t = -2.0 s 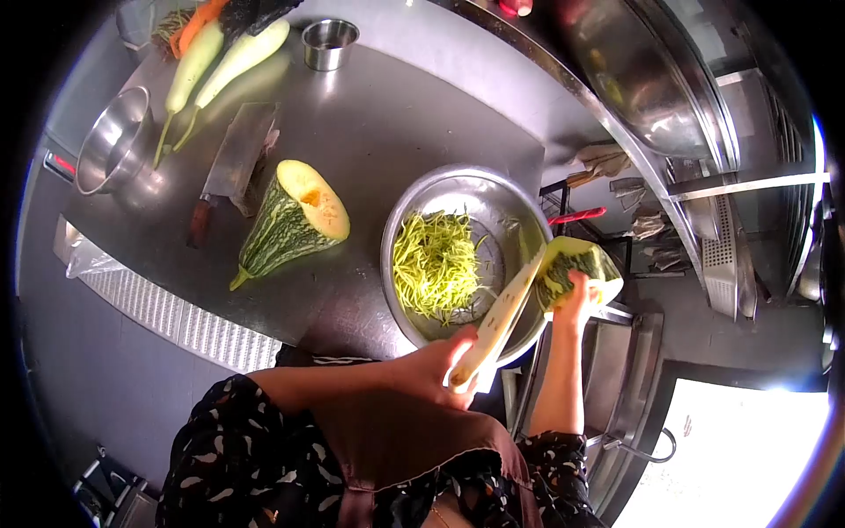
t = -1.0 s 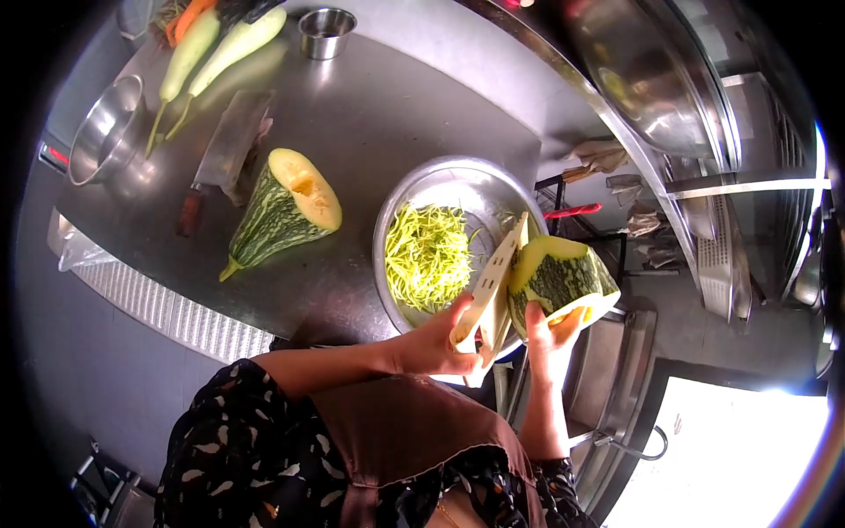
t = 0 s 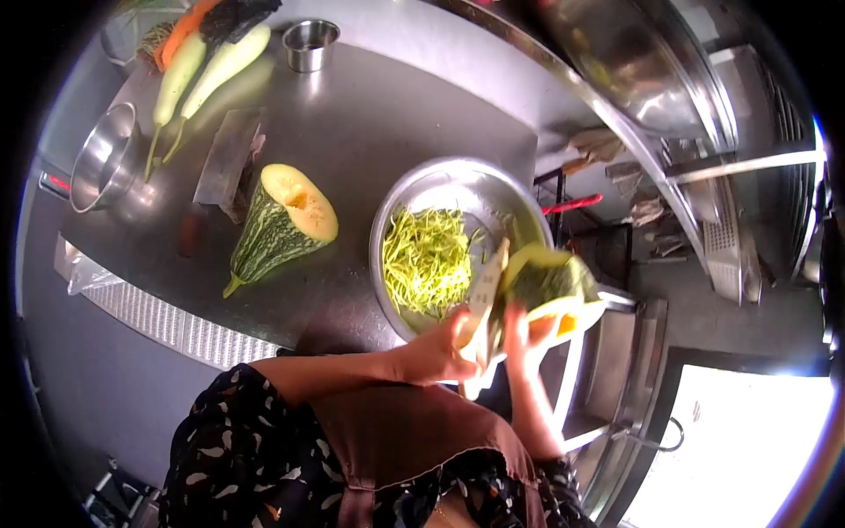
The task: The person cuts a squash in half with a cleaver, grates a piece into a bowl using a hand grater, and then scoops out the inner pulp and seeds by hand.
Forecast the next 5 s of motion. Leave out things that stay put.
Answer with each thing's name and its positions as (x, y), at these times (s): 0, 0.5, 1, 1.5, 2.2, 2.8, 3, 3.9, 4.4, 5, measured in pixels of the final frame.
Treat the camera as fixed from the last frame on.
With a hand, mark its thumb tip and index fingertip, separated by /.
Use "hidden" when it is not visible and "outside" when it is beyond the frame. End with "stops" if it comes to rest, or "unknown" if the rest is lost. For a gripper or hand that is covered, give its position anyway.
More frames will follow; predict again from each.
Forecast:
partly grated hollow squash half: (549, 292) (576, 295) (562, 323) (510, 324) (507, 328) (517, 337) (506, 344) (495, 347) (495, 353) (484, 363)
cream plastic hand grater: (483, 309) (454, 264) (434, 247) stops
left hand: (476, 373)/(480, 320) (448, 278)/(460, 261) (404, 270)/(410, 223) (459, 294)/(481, 295) (454, 308)/(480, 299) (471, 335)/(498, 297) (465, 338)/(480, 314) (457, 317)/(480, 313) (477, 358)/(492, 302) (482, 373)/(489, 316)
right hand: (519, 297)/(551, 283) (577, 304)/(590, 290) (534, 355)/(551, 320) (473, 393)/(487, 364) (507, 346)/(513, 339) (549, 357)/(571, 329) (539, 352)/(557, 326) (528, 386)/(547, 360) (508, 360)/(530, 331) (468, 372)/(465, 355)

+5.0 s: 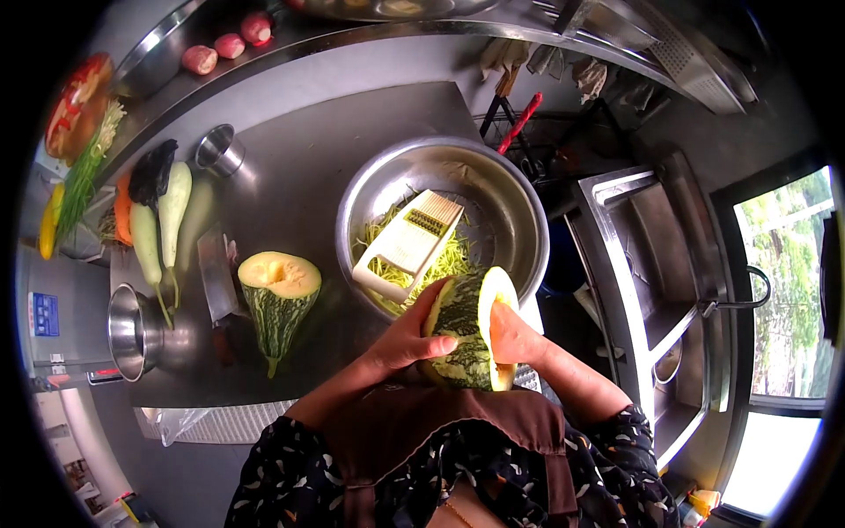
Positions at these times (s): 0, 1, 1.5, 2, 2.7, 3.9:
partly grated hollow squash half: (471, 329) (513, 308) (503, 320) (476, 306) (533, 304) (670, 423)
left hand: (452, 343)/(457, 281) (466, 367)/(456, 260) (471, 393)/(475, 282) (436, 335)/(454, 281) (487, 305)/(495, 272) (672, 437)/(679, 393)
right hand: (465, 343)/(457, 328) (514, 298)/(505, 269) (512, 315)/(504, 284) (514, 308)/(499, 300) (542, 341)/(542, 300) (642, 438)/(651, 430)

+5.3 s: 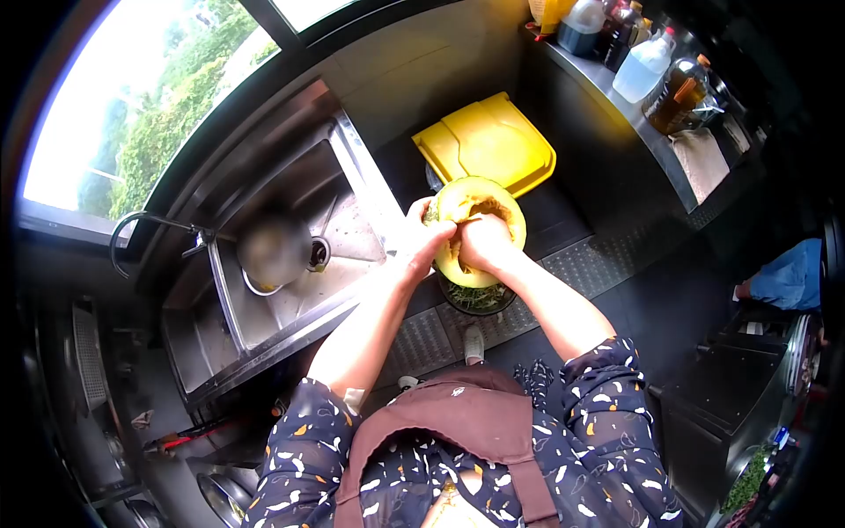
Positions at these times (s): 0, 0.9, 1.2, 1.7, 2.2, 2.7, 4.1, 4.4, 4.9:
partly grated hollow squash half: (477, 228) (444, 193) (451, 200) (467, 234) (460, 235) (486, 237) (502, 235) (501, 240) (496, 241)
left hand: (453, 227)/(441, 201) (425, 194)/(400, 174) (432, 208)/(406, 190) (447, 230)/(438, 200) (436, 238)/(434, 212) (463, 241)/(456, 211) (484, 241)/(477, 207) (486, 246)/(480, 212) (475, 237)/(467, 211)
right hand: (458, 227)/(455, 224) (484, 260)/(483, 245) (492, 218)/(480, 212) (491, 227)/(480, 199) (476, 235)/(465, 215) (489, 239)/(484, 219) (501, 233)/(499, 232) (475, 244)/(478, 231) (475, 245)/(483, 251)

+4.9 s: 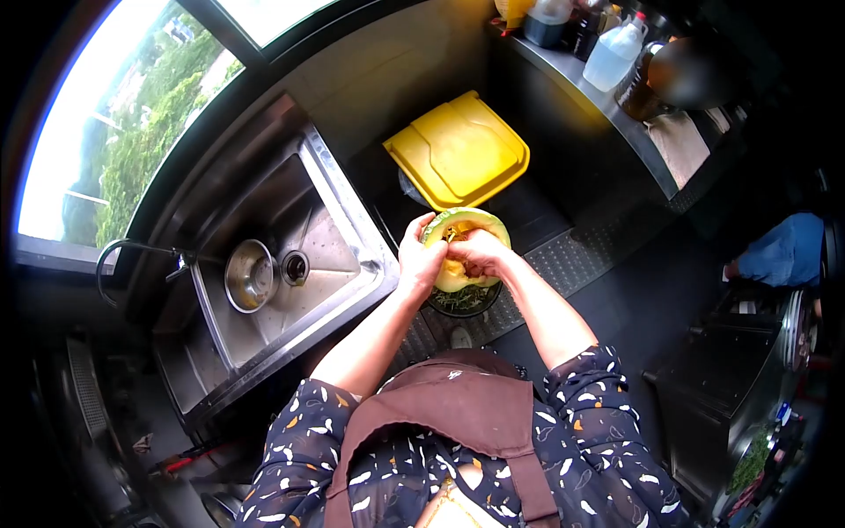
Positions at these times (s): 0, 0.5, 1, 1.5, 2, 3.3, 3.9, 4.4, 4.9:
partly grated hollow squash half: (465, 246) (415, 215) (413, 215) (408, 212) (426, 243) (456, 231) (429, 226) (444, 226) (443, 253)
clump of orange squash pulp: hidden (473, 249) (462, 272) (462, 272) (462, 272) (462, 272) (462, 272) (462, 272) hidden
left hand: (442, 243)/(433, 217) (391, 218)/(378, 193) (391, 215)/(375, 192) (381, 219)/(367, 190) (406, 222)/(419, 192) (464, 246)/(460, 229) (390, 199)/(408, 196) (433, 238)/(434, 230) (437, 275)/(435, 261)
right hand: (444, 252)/(453, 256) (463, 253)/(473, 245) (446, 247)/(450, 238) (464, 248)/(463, 244) (442, 236)/(437, 198) (467, 218)/(466, 211) (466, 222)/(459, 210) (488, 216)/(482, 210) (500, 230)/(493, 231)

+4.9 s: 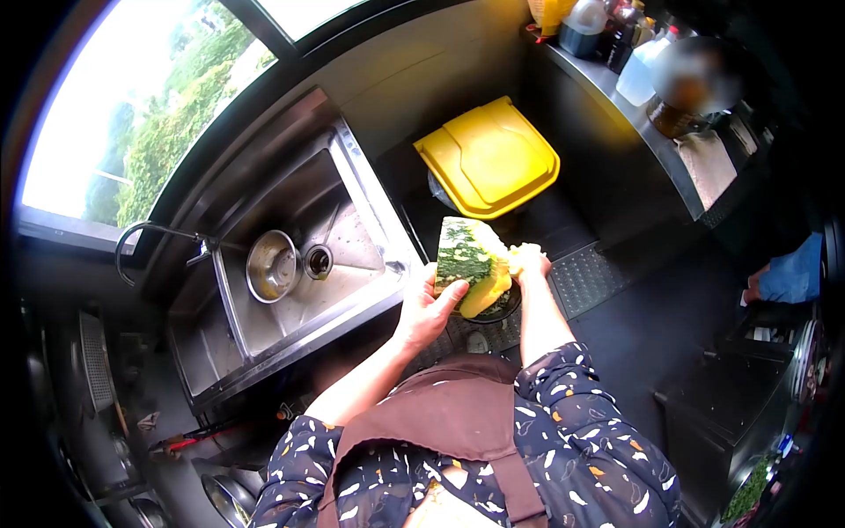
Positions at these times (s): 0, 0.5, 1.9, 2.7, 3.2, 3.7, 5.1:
partly grated hollow squash half: (471, 263) (440, 260) (461, 265) (466, 236) (469, 243) (434, 238) (448, 253)
left hand: (464, 285)/(463, 270) (391, 240)/(412, 233) (436, 236)/(451, 235) (459, 242)/(459, 236) (466, 246)/(459, 238) (385, 219)/(405, 210) (428, 222)/(430, 234)
right hand: (527, 240)/(520, 240) (512, 238)/(509, 244) (492, 265)/(485, 256) (465, 258)/(471, 239) (480, 257)/(478, 254) (495, 255)/(499, 248) (454, 283)/(452, 276)

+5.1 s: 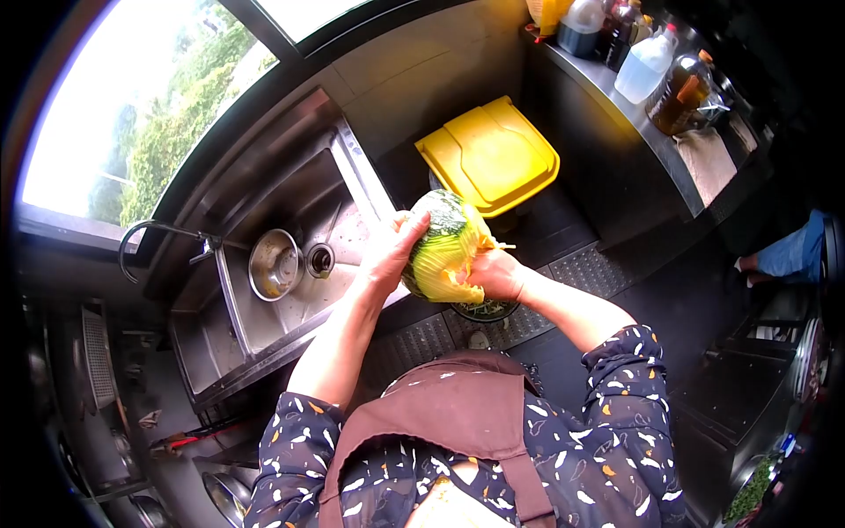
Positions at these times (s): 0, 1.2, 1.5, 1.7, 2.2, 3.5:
partly grated hollow squash half: (446, 247) (437, 254) (435, 257) (435, 261) (413, 256) (394, 257)
left hand: (426, 216)/(428, 228) (407, 229)/(419, 228) (404, 232)/(415, 229) (406, 236)/(417, 233) (347, 236)/(378, 226) (337, 247)/(360, 231)
right hand: (453, 277)/(450, 271) (455, 236)/(466, 229) (456, 237)/(463, 232) (463, 239)/(466, 236) (479, 256)/(484, 249) (483, 250)/(485, 248)

